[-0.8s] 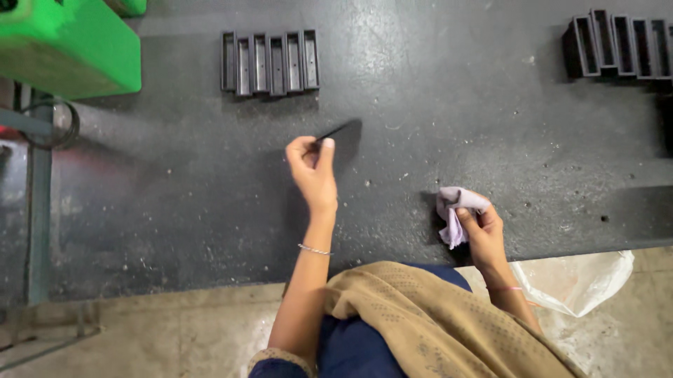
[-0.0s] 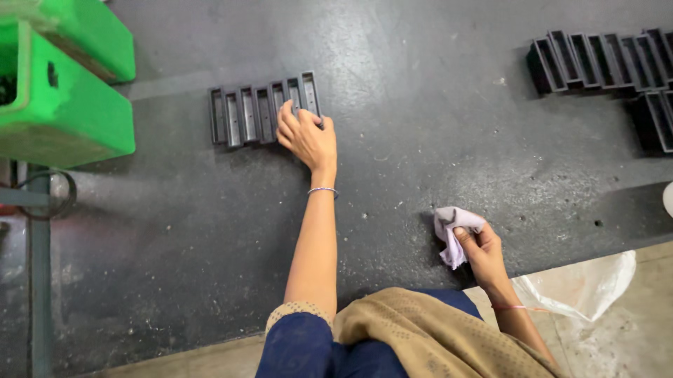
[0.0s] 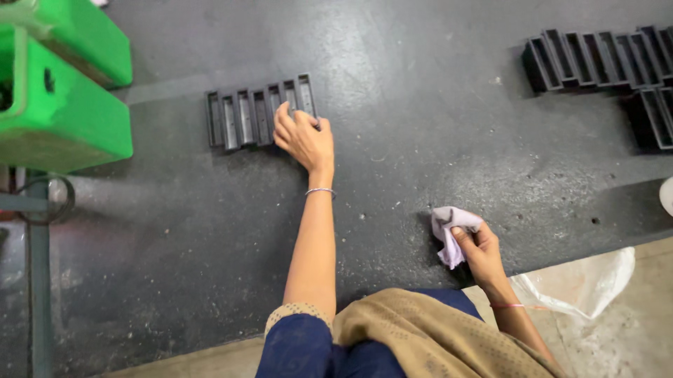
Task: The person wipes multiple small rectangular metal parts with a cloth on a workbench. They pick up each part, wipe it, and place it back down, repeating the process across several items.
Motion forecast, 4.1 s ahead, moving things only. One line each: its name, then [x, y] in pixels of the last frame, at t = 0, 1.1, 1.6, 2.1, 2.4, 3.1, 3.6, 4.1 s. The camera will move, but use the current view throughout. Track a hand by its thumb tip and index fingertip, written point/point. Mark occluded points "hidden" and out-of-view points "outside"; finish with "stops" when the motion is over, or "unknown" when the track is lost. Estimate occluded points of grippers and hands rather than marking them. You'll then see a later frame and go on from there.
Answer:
pale lilac cloth: [449, 231] [526, 216] [521, 228] [522, 228] [526, 226] [525, 213] [493, 142] [494, 133]
bunch of black rectangular tray parts: [551, 61] [551, 61] [524, 64] [524, 65] [529, 67] [442, 163] [393, 196] [395, 179]
black rectangular tray part: [582, 57] [582, 57] [553, 67] [554, 68] [549, 77] [468, 164] [426, 176] [443, 160]
left hand: [319, 119]/[311, 123] [521, 124]/[534, 94] [525, 115]/[531, 81] [526, 107]/[532, 92] [522, 115]/[520, 104] [443, 202]/[441, 188] [426, 209]/[430, 196] [440, 190]/[453, 174]
right hand: [455, 230]/[452, 218] [535, 213]/[536, 202] [526, 225]/[524, 213] [529, 226]/[525, 214] [532, 223]/[526, 211] [530, 210]/[525, 197] [507, 150]/[499, 134] [477, 151]/[489, 118]

